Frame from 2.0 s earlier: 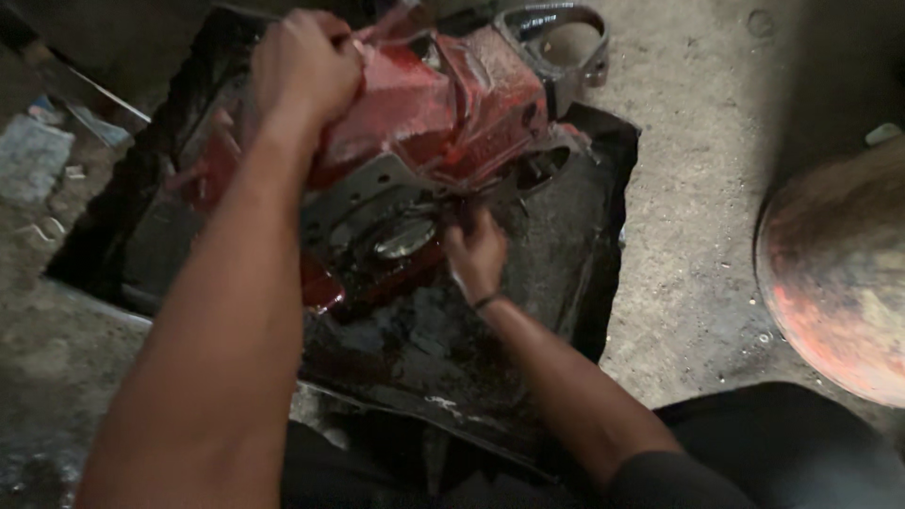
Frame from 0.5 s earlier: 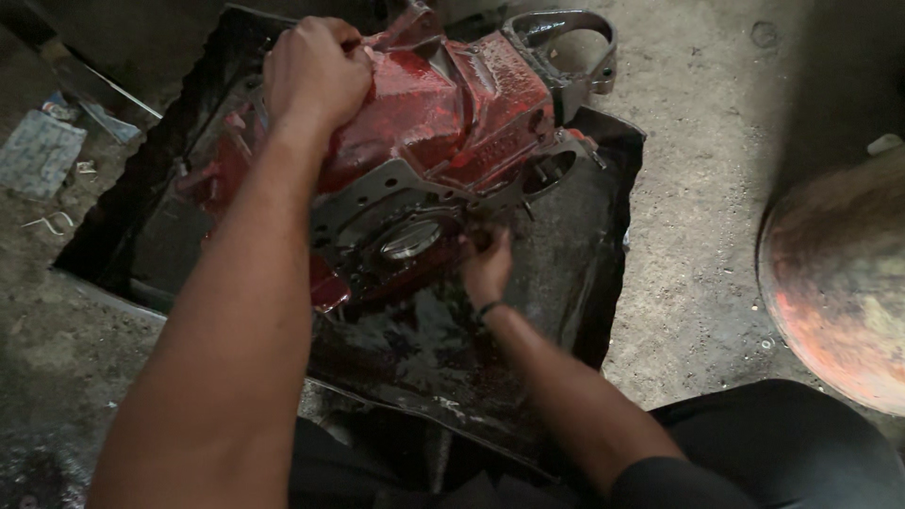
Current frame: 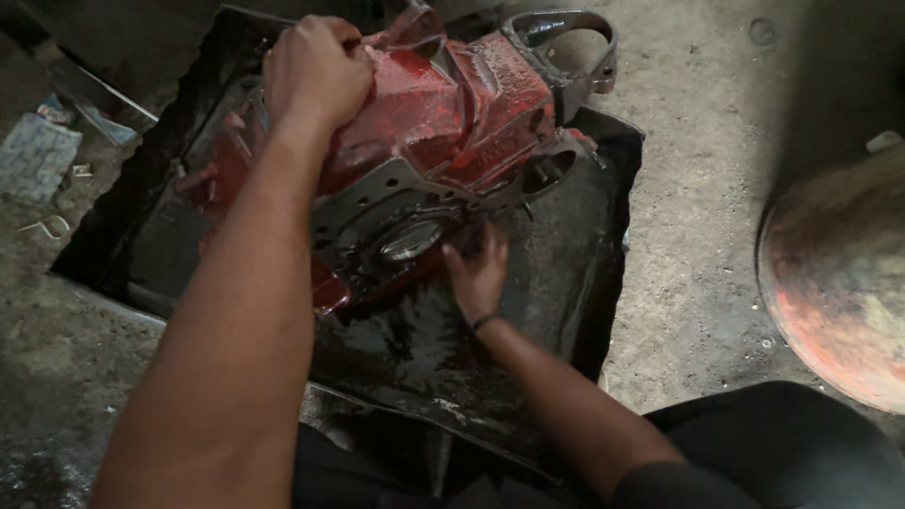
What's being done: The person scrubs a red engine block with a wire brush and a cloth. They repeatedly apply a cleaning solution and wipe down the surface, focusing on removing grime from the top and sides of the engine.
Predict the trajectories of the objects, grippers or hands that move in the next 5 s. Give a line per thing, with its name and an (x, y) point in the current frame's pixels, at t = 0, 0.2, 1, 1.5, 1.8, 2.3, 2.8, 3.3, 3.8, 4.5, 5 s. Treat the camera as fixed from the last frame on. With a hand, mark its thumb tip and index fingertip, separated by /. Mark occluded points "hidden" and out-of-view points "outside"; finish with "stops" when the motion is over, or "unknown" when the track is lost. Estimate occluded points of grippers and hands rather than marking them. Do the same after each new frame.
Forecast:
dark maroon cloth: (468, 238) (480, 237) (464, 236) (438, 230) (479, 231) (471, 232) (460, 230) (483, 247) (468, 230) (479, 230) (490, 219)
right hand: (456, 246)/(485, 221) (473, 245)/(490, 217) (468, 247)/(480, 220) (445, 243)/(456, 210) (477, 242)/(488, 221) (473, 242)/(480, 222) (459, 241)/(468, 223) (479, 261)/(491, 238) (468, 239)/(478, 219) (475, 233)/(495, 217) (488, 227)/(509, 206)

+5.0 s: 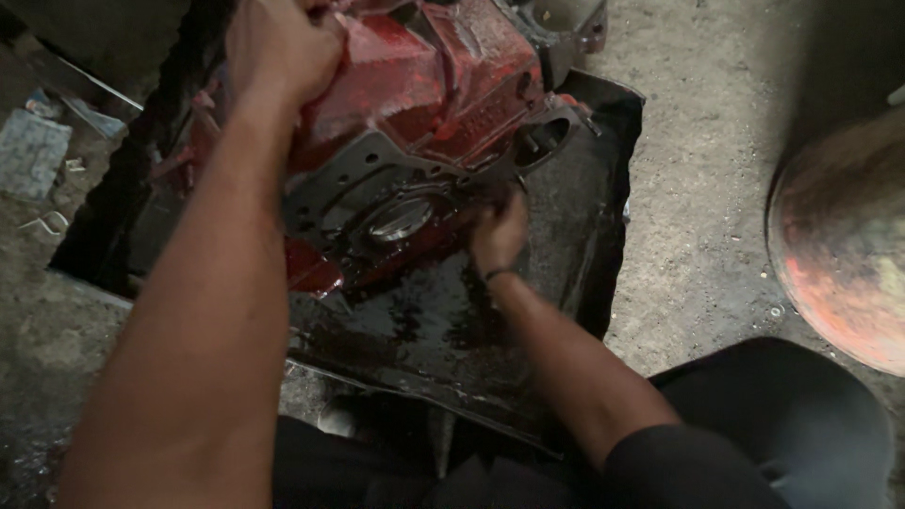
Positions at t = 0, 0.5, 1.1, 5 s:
dark maroon cloth: (489, 198) (449, 219) (435, 214) (343, 227)
left hand: (334, 17)/(320, 1) (323, 16)/(299, 10) (335, 37)/outside unknown
right hand: (487, 206)/(508, 183) (443, 233)/(488, 183) (421, 225)/(482, 174) (328, 240)/(327, 205)

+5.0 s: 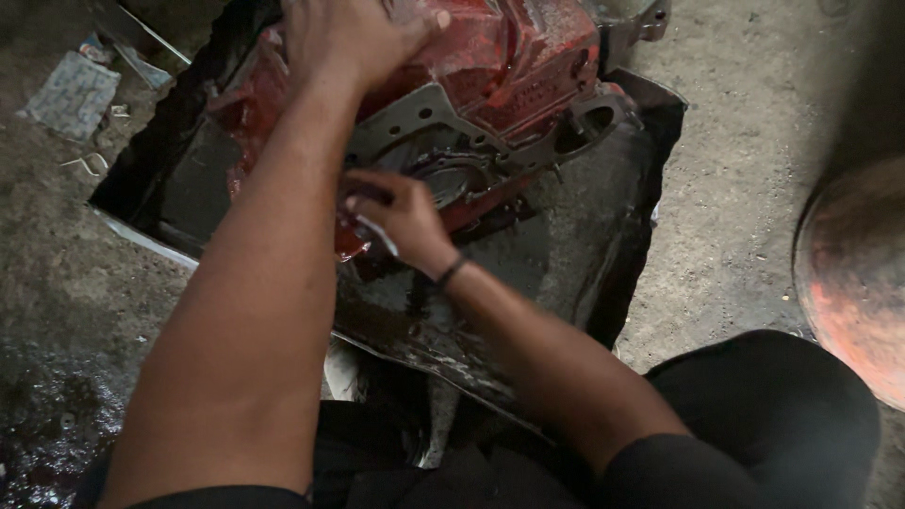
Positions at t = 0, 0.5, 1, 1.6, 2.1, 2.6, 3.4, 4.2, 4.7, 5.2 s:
dark maroon cloth: (365, 192) (382, 145) (427, 52) (415, 56) (363, 106) outside outside stops
right hand: (349, 202)/(352, 167) (384, 156)/(388, 134) (423, 92)/(414, 66) (388, 97)/(402, 79) (370, 143)/(371, 113) outside (382, 386)/(300, 357) (380, 195)/(301, 247) (419, 204)/(387, 227) (440, 141)/(438, 132)

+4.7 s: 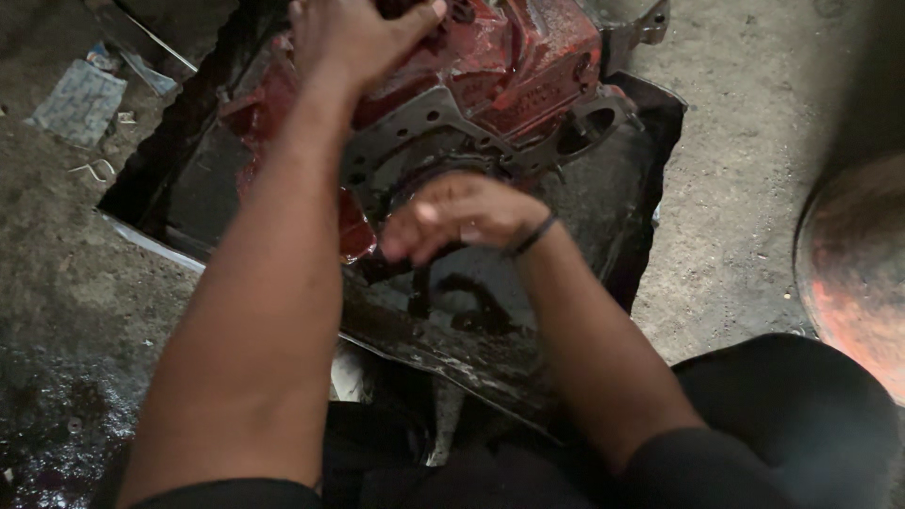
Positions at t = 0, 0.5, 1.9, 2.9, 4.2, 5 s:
red engine block: (435, 102) (430, 100) (421, 117) (425, 113) (428, 114) (421, 119)
dark maroon cloth: (417, 7) (417, 7) (500, 45) outside outside (374, 1)
right hand: (425, 203)/(392, 226) (444, 143)/(442, 134) (501, 44)/(504, 37) outside outside outside

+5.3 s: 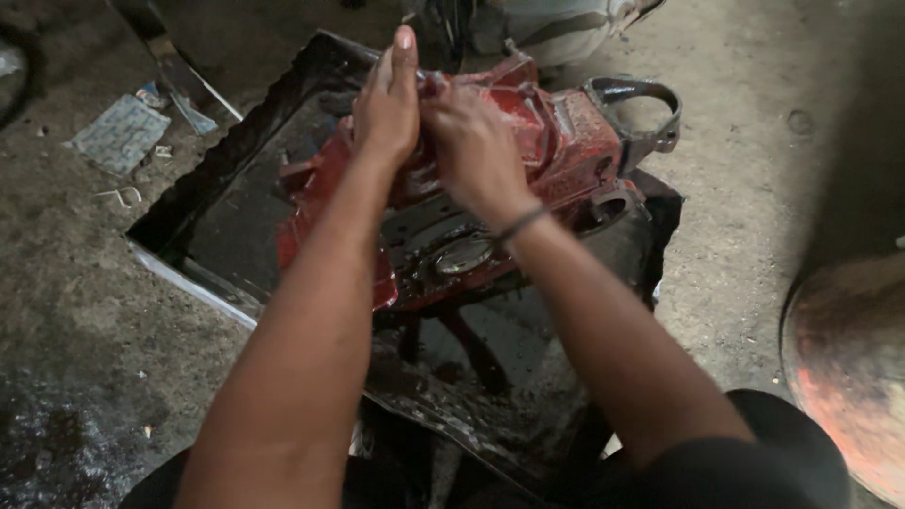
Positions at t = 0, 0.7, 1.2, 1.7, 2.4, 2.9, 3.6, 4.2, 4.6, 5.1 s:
dark maroon cloth: (436, 99) (428, 93) (454, 106) (477, 118) (463, 99) (457, 73) (449, 82) (500, 108) (533, 125) (520, 91)
left hand: (402, 36)/(397, 36) (393, 38)/(391, 37) (399, 43)/(392, 28) (424, 52)/(418, 78) (443, 88)/(422, 76) (436, 95)/(418, 72) (430, 87)/(418, 75) (435, 96)/(410, 65) (439, 99)/(418, 77) (442, 95)/(417, 72)
right hand: (445, 129)/(425, 111) (440, 128)/(414, 108) (410, 58)/(407, 49) (500, 120)/(487, 101) (461, 97)/(466, 88) (452, 60)/(458, 57) (450, 86)/(449, 79) (516, 70)/(523, 69) (525, 137)/(537, 118) (512, 93)/(524, 87)

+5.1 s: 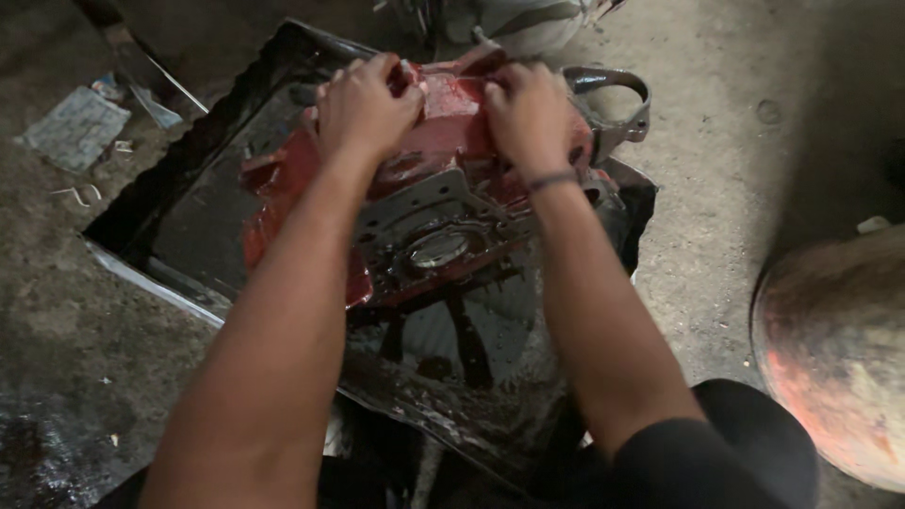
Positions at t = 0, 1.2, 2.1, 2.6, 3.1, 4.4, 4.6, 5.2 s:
dark maroon cloth: (501, 85) (469, 61) (504, 75) (425, 87) hidden (530, 134) (499, 180) (577, 146)
left hand: (419, 88)/(394, 64) (410, 86)/(387, 59) (416, 85)/(391, 56) (398, 77)/(390, 67) (400, 74)/(394, 63) (426, 89)/(398, 74) (433, 84)/(399, 56) (437, 85)/(405, 54)
right hand: (492, 87)/(505, 81) (473, 66)/(485, 63) (500, 84)/(512, 77) (432, 83)/(436, 81) (416, 75)/(427, 76) (536, 135)/(532, 110) (503, 194)/(526, 158) (560, 157)/(601, 131)

